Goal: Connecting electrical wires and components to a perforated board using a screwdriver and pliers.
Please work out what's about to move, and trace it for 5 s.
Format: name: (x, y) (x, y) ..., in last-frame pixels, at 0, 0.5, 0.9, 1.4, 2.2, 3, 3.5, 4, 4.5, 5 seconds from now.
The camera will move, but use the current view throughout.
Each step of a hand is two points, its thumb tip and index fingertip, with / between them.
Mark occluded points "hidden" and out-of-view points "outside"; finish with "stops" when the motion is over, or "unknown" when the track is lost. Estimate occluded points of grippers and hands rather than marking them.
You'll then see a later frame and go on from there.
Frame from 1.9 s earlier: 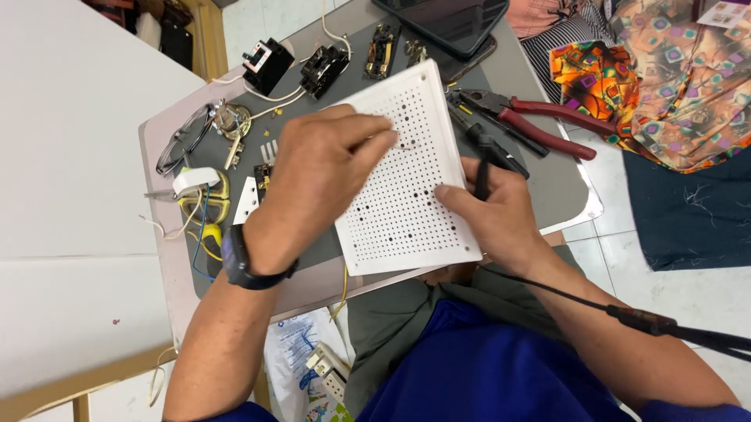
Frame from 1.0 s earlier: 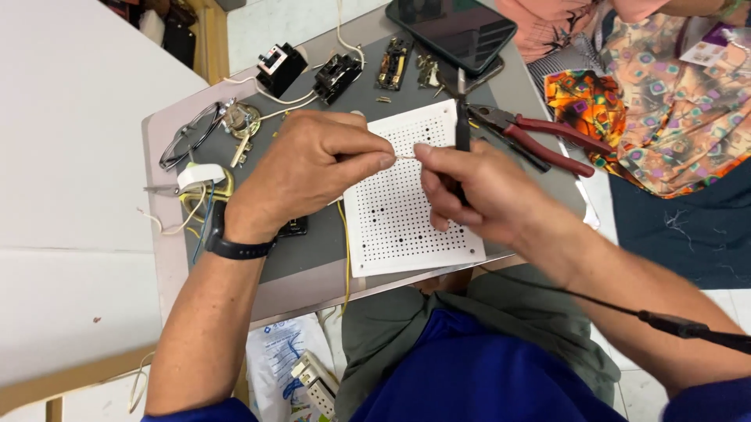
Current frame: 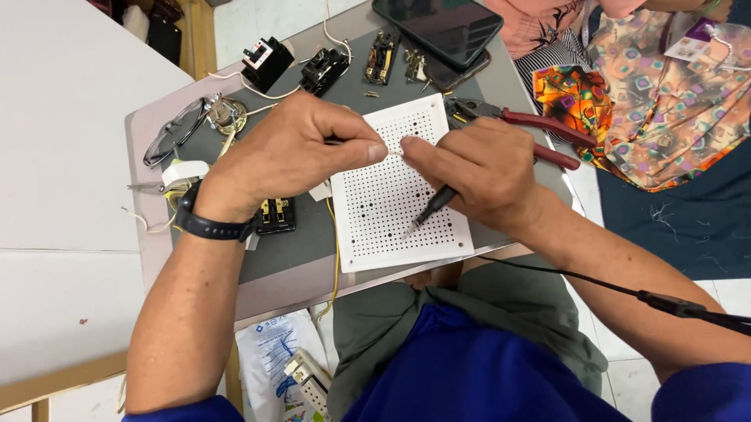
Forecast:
white perforated board: (399, 185) (399, 185) (399, 185) (399, 185) (399, 185) (399, 185) (399, 185) (392, 186) (379, 181) (375, 173)
small black screwdriver: (437, 204) (423, 194) (469, 130) (442, 194) (451, 139) (519, 163) (553, 175) (475, 160) (468, 157) (455, 165)
white fuse holder with wires: (320, 191) (322, 187) (323, 188) (318, 185) (316, 181) (315, 182) (314, 183) (315, 172) hidden hidden
left hand: (383, 151)/(384, 161) (381, 150)/(381, 161) (384, 145)/(375, 165) (373, 144)/(359, 168) (366, 141)/(376, 147) (377, 124)/(363, 136) (390, 120)/(368, 130) (396, 116)/(370, 132) (390, 111)/(370, 142) (377, 135)/(373, 91)
right hand: (408, 152)/(410, 147) (416, 142)/(401, 140) (426, 125)/(420, 168) (409, 138)/(430, 192) (404, 136)/(421, 211) (702, 149)/(698, 174) (503, 181)/(489, 180) (437, 199)/(440, 181) (426, 194)/(432, 167) (428, 185)/(424, 154)

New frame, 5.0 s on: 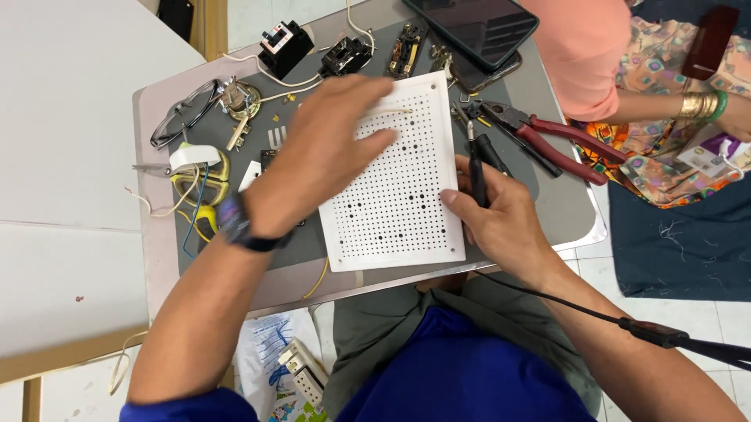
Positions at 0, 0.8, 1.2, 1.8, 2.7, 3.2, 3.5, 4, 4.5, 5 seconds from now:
white perforated board: (391, 176) (388, 174) (389, 175) (390, 173) (399, 172) (399, 174) (407, 188) stops
small black screwdriver: (476, 173) (485, 179) (489, 180) (492, 180) (490, 187) (490, 189) (500, 181) (448, 109) (457, 106) (459, 102)
white fuse holder with wires: hidden (296, 169) (294, 160) (260, 149) (326, 115) (398, 116) (410, 127) (405, 113) (413, 115) (414, 108)
left hand: (398, 137)/(397, 91) (276, 189)/(289, 145) (307, 174)/(302, 164) (296, 177)/(271, 122) (336, 123)/(344, 94) (403, 135)/(413, 116) (394, 143)/(401, 120) (366, 168)/(378, 153) (323, 195)/(351, 209) (300, 197)/(274, 235)
right hand: (447, 193)/(443, 159) (453, 199)/(454, 161) (456, 198)/(457, 162) (462, 197)/(460, 160) (465, 199)/(466, 161) (466, 199)/(466, 163) (472, 188)/(477, 168) (413, 125)/(416, 105) (419, 125)/(424, 103) (421, 120)/(424, 98)

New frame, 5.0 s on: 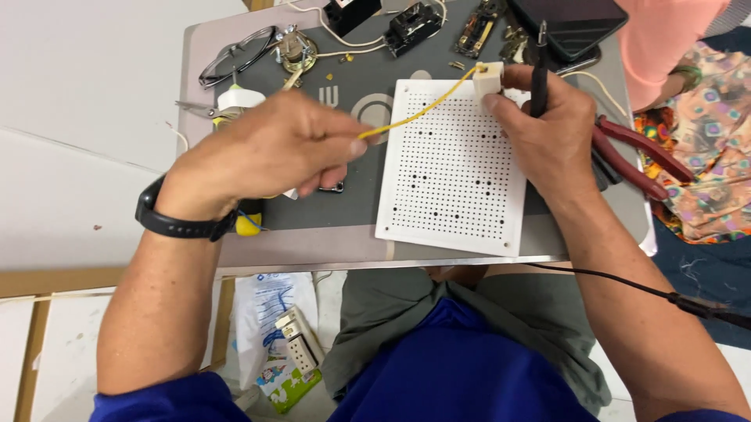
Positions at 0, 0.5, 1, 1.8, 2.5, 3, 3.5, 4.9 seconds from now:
small black screwdriver: (539, 82) (558, 51) (519, 57) (505, 109) (476, 65) (417, 75) (573, 64) (440, 108)
white fuse holder with wires: (488, 82) (451, 111) (501, 133) (467, 132) (480, 137) (485, 152) (492, 140) hidden
left hand: (365, 149)/(333, 182) (454, 82)/(413, 100) (433, 124)/(377, 70) (411, 98)/(385, 58) (411, 90)/(394, 47) (395, 78)/(400, 53) (405, 84)/(400, 60) (405, 82)/(398, 49)
right hand: (492, 96)/(501, 73) (469, 92)/(460, 81) (511, 64)/(536, 77) (477, 103)/(475, 105) (468, 79)/(513, 103) (425, 75)/(456, 90) (534, 57)/(535, 74) (460, 105)/(477, 128)

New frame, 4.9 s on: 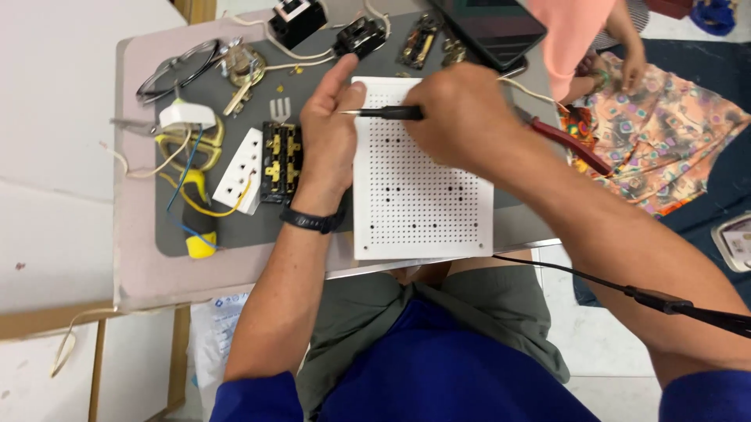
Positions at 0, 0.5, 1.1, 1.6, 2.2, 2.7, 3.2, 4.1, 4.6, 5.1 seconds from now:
white perforated board: (422, 168) (420, 166) (413, 182) (417, 169) (442, 172) (454, 148) (440, 163) (435, 174) stops
small black screwdriver: (397, 113) (448, 156) (432, 125) (506, 162) (570, 134) (567, 134) (516, 146) (527, 169) (529, 172) (539, 172)
white fuse holder with wires: hidden (434, 138) (414, 111) (428, 121) (428, 121) (428, 121) (428, 110) (432, 139) stops
left hand: (361, 88)/(352, 57) (360, 85)/(352, 55) (338, 66)/(359, 106) (341, 59)/(329, 125) (328, 58)/(363, 49) (316, 50)/(320, 30) (430, 128)/(425, 109) (427, 140)/(425, 115) (430, 148)/(431, 118) (428, 140)/(428, 117)
right hand: (415, 109)/(433, 130) (458, 158)/(426, 128) (412, 128)/(414, 89) (479, 164)/(497, 137) (510, 151)/(486, 140) (511, 144)/(498, 131) (481, 158)/(461, 155) (480, 189)/(471, 162) (482, 193)/(472, 163) (487, 191)/(480, 165)

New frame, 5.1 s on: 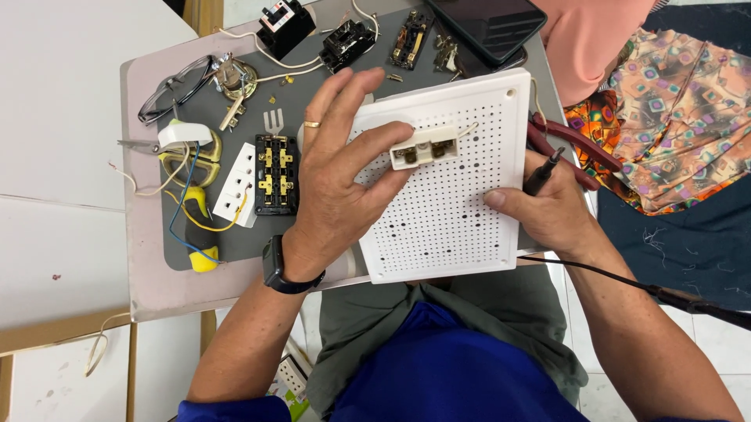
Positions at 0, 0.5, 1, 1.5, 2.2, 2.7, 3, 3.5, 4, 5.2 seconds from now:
white perforated board: (437, 179) (430, 187) (431, 195) (428, 192) (427, 188) (425, 197) (426, 207) stops
small black screwdriver: (541, 175) (517, 179) (528, 193) (522, 192) (513, 183) (488, 185) (481, 184) (445, 146) (449, 151) (454, 149)
white fuse holder with wires: (424, 150) (421, 157) (422, 161) (416, 148) (415, 144) (411, 145) (410, 148) (407, 152) (415, 150) (420, 150)
left hand: (413, 152)/(408, 131) (412, 161)/(399, 138) (388, 157)/(396, 148) (392, 150)/(391, 130) (399, 149)/(396, 127) (399, 156)/(397, 130) (400, 161)/(399, 139) (400, 162)/(399, 140) (398, 162)/(395, 143) (279, 184)/(244, 151)
right hand: (485, 197)/(479, 169) (475, 200)/(475, 178) (478, 210)/(472, 179) (477, 206)/(469, 178) (475, 198)/(467, 164) (462, 200)/(486, 198) (460, 197)/(512, 196) (428, 153)/(425, 128) (436, 155)/(430, 129) (440, 153)/(438, 128)

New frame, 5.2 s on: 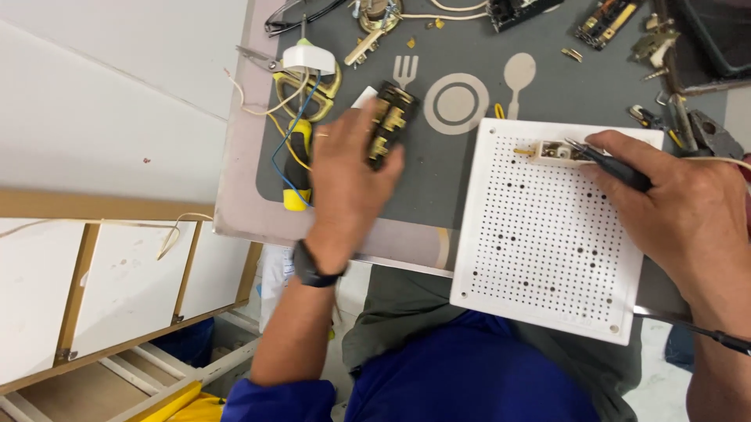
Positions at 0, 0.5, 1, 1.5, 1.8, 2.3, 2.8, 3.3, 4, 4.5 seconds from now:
small black screwdriver: (615, 168) (614, 166) (613, 165) (618, 166) (620, 166) (632, 164) (621, 171) stops
black and brass socket with white cover: (387, 125) (360, 115) (342, 93) (384, 67) (369, 76) (369, 76) (377, 74) (372, 92) (270, 61) (375, 85)
left hand: (394, 146)/(373, 99) (364, 143)/(342, 77) (360, 131)/(333, 57) (374, 103)/(371, 45) (351, 175)/(359, 176) (418, 127)/(425, 128) (372, 115)/(342, 55) (367, 133)/(339, 77) (299, 107)/(205, 31) (339, 61)/(333, 42)

